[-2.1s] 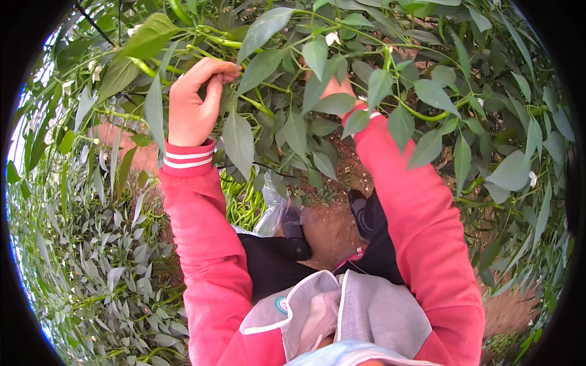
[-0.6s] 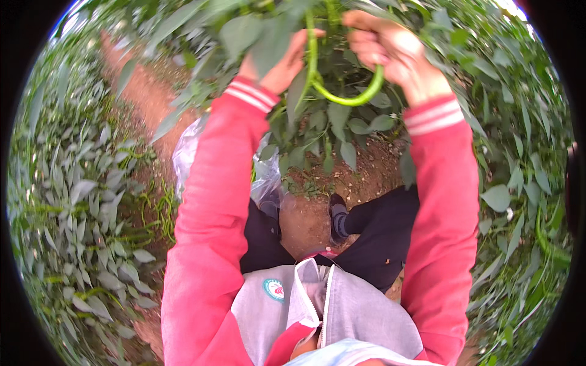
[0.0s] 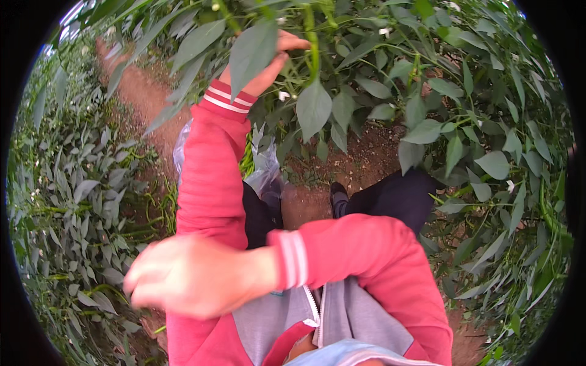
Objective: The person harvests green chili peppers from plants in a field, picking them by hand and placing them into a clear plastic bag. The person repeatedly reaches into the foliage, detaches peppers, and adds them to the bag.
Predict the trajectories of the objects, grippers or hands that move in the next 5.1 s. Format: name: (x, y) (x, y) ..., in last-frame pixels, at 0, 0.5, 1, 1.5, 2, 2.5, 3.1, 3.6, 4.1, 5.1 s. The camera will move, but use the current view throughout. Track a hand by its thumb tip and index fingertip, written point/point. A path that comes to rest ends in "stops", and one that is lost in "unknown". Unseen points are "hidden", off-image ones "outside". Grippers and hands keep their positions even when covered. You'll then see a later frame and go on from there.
long green chili pepper: hidden hidden hidden hidden hidden hidden (289, 180) (279, 187) (276, 187) hidden
left hand: (283, 53)/(308, 42) (262, 143)/(277, 138) (277, 99)/(278, 93) (288, 97)/(281, 95) (304, 75)/(299, 73) (296, 74)/(292, 82) (307, 106)/(299, 111) (309, 120)/(303, 124) (289, 115)/(288, 115) (300, 105)/(289, 89)
right hand: (166, 302)/(153, 291) (250, 163)/(243, 159) (272, 13)/(272, 16) outside/(274, 20) (274, 11)/(270, 38) (295, 34)/(291, 56) (328, 65)/(330, 60) (344, 71)/(333, 65) (367, 70)/(356, 65) (325, 75)/(326, 69)

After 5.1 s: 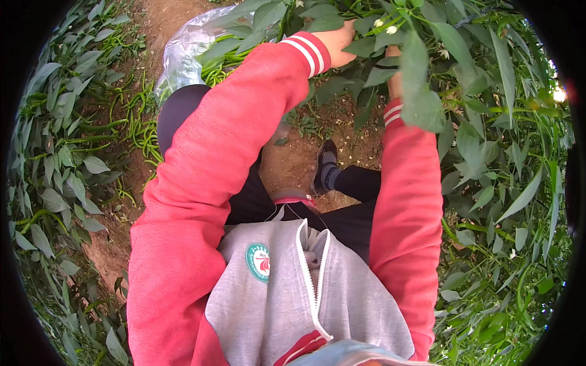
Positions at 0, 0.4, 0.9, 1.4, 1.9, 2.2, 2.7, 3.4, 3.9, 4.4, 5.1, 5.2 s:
long green chili pepper: hidden hidden hidden hidden hidden hidden (304, 121) (323, 170) (325, 123) (307, 34) (423, 97) (428, 105)
long curved green chili pepper: hidden hidden hidden hidden hidden hidden (367, 129) (91, 342) hidden hidden hidden hidden
left hand: (355, 51)/(352, 29) (356, 48)/(358, 29) (356, 51)/(368, 42) (340, 65)/(348, 54) (357, 63)/(360, 43) (363, 62)/(363, 40) (359, 68)/(355, 68) (351, 116)/(352, 116) (326, 55)/(327, 68) (380, 45)/(397, 28) (386, 3)/outside (385, 3)/outside
right hand: (390, 38)/(393, 34) (391, 42)/(397, 34) (396, 37)/(401, 31) (396, 37)/(399, 33) (421, 45)/(419, 42) (424, 46)/(421, 43) (419, 115)/(407, 113) (226, 299)/(188, 250) (305, 148)/(298, 144) (271, 126)/(239, 80) (449, 72)/(427, 50) (459, 74)/(433, 52)

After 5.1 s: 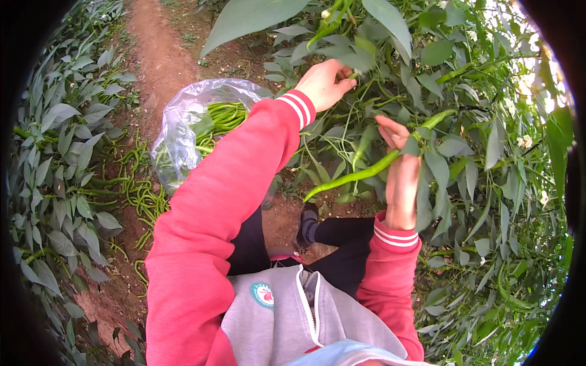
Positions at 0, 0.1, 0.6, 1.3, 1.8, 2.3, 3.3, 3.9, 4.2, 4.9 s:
long green chili pepper: (383, 164) (387, 168) (412, 172) (421, 170) (416, 164) (419, 165) (424, 168) (428, 170) (424, 172) (313, 220)
long green chili pepper: hidden hidden hidden hidden hidden hidden hidden (249, 79) (206, 77) (306, 211)
left hand: (353, 84)/(345, 74) (353, 84)/(348, 74) (300, 44)/(302, 40) (255, 132)/(280, 120) (416, 85)/(416, 80) (164, 179)/(166, 171) (321, 100)/(326, 88) (335, 93)/(331, 85) (313, 59)/(315, 41) (316, 74)/(323, 83)
right hand: (401, 140)/(385, 124) (410, 139)/(389, 124) (428, 141)/(403, 131) (433, 135)/(426, 116) (426, 135)/(420, 115) (436, 132)/(427, 115) (439, 136)/(431, 118) (438, 139)/(428, 121) (428, 148)/(405, 131) (295, 242)/(278, 228)

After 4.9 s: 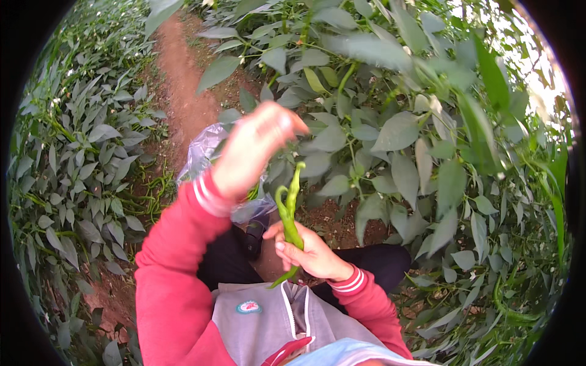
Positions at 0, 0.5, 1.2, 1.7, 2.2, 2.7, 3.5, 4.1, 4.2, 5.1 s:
long green chili pepper: (292, 232) (276, 209) (395, 171) (403, 164) (410, 171) (411, 171) (403, 171) (392, 169) (392, 167) (400, 171)
long green chili pepper: (287, 224) (269, 201) (388, 167) (401, 164) (407, 173) (408, 174) (399, 172) (389, 169) (389, 170) (398, 177)
long green chili pepper: hidden hidden hidden hidden hidden hidden (255, 150) (398, 179) (402, 172) (409, 162)
left hand: (283, 120)/(293, 126) (338, 147)/(347, 125) (418, 176)/(408, 140) (383, 172)/(380, 164) (323, 191)/(328, 186) (330, 180)/(336, 171) (308, 146)/(311, 142) (413, 104)/(410, 110) (415, 105)/(402, 107) (356, 138)/(357, 124)
right hand: (276, 247)/(265, 237) (266, 183)/(252, 168) (396, 183)/(375, 177) (412, 119)/(391, 113) (422, 123)/(393, 118) (423, 127)/(393, 122) (414, 129)/(399, 124) (412, 129)/(396, 117) (412, 130)/(394, 119) (408, 134)/(392, 125)

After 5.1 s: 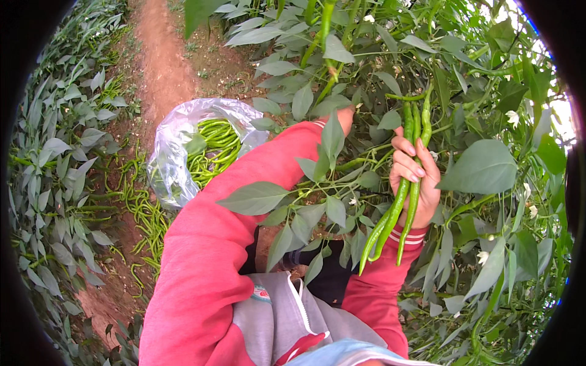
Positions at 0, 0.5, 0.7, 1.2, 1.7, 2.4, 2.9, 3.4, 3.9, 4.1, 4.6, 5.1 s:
long green chili pepper: (403, 188) (402, 190) (400, 190) (400, 192) (397, 187) (415, 211) (415, 210) (413, 204) (413, 200) (413, 199) stops
long green chili pepper: (399, 194) (397, 196) (395, 196) (396, 197) (391, 195) (425, 203) (424, 207) (420, 199) (419, 196) stops
long green chili pepper: (416, 178) (416, 181) (414, 181) (414, 184) (412, 177) (437, 191) (434, 198) (429, 194) stops
long green chili pepper: hidden hidden hidden hidden (383, 168) (421, 196) (426, 199) (424, 192) stops
left hand: (349, 123)/(351, 107) (354, 107)/(345, 101) (357, 112)/(347, 110) (385, 97)/(374, 94) (433, 112)/(425, 96) (295, 93)/(295, 87) (307, 105)/(304, 103) (308, 102)/(306, 101) (298, 100)/(298, 98) (298, 100)/(298, 98) (303, 99)/(304, 97) (297, 97)/(299, 94)
right hand: (419, 142)/(401, 127) (419, 143)/(396, 130) (420, 142)/(397, 128) (420, 146)/(401, 132) (422, 139)/(407, 126) (441, 142)/(411, 126) (442, 142)/(415, 130) (443, 143)/(413, 130) (441, 144)/(412, 131) (440, 143)/(411, 131) (444, 144)/(413, 131) (446, 145)/(413, 131)

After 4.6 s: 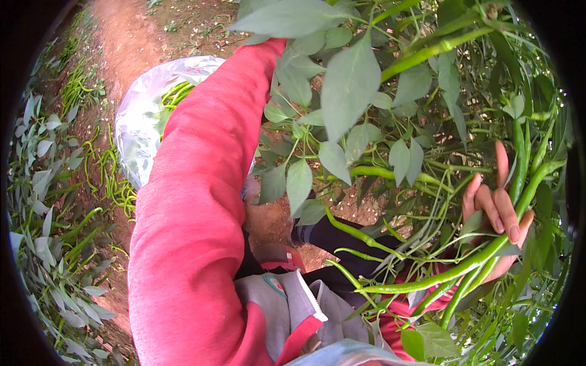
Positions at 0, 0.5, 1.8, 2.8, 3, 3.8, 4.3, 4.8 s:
long green chili pepper: (490, 249) (489, 250) (464, 254) (470, 254) (472, 257) (470, 257) (471, 259) (472, 262)
long green chili pepper: (380, 172) (380, 172) (341, 178) (295, 191) (321, 193) (306, 159) (269, 167) hidden
green chili pepper: hidden hidden hidden hidden hidden (353, 168) (277, 173) hidden
left hand: (308, 44)/(308, 40) (299, 41)/(301, 36) (383, 177)/(366, 161) (392, 175)/(366, 165) (389, 155)/(382, 151) (430, 162)/(393, 156) (377, 161)/(322, 151) (318, 242)/(314, 236)
right hand: (533, 204)/(492, 144) (535, 206)/(491, 144) (522, 194)/(496, 157) (527, 204)/(491, 145) (527, 210)/(491, 150) (529, 210)/(493, 150) (533, 212)/(494, 151) (534, 216)/(497, 150)

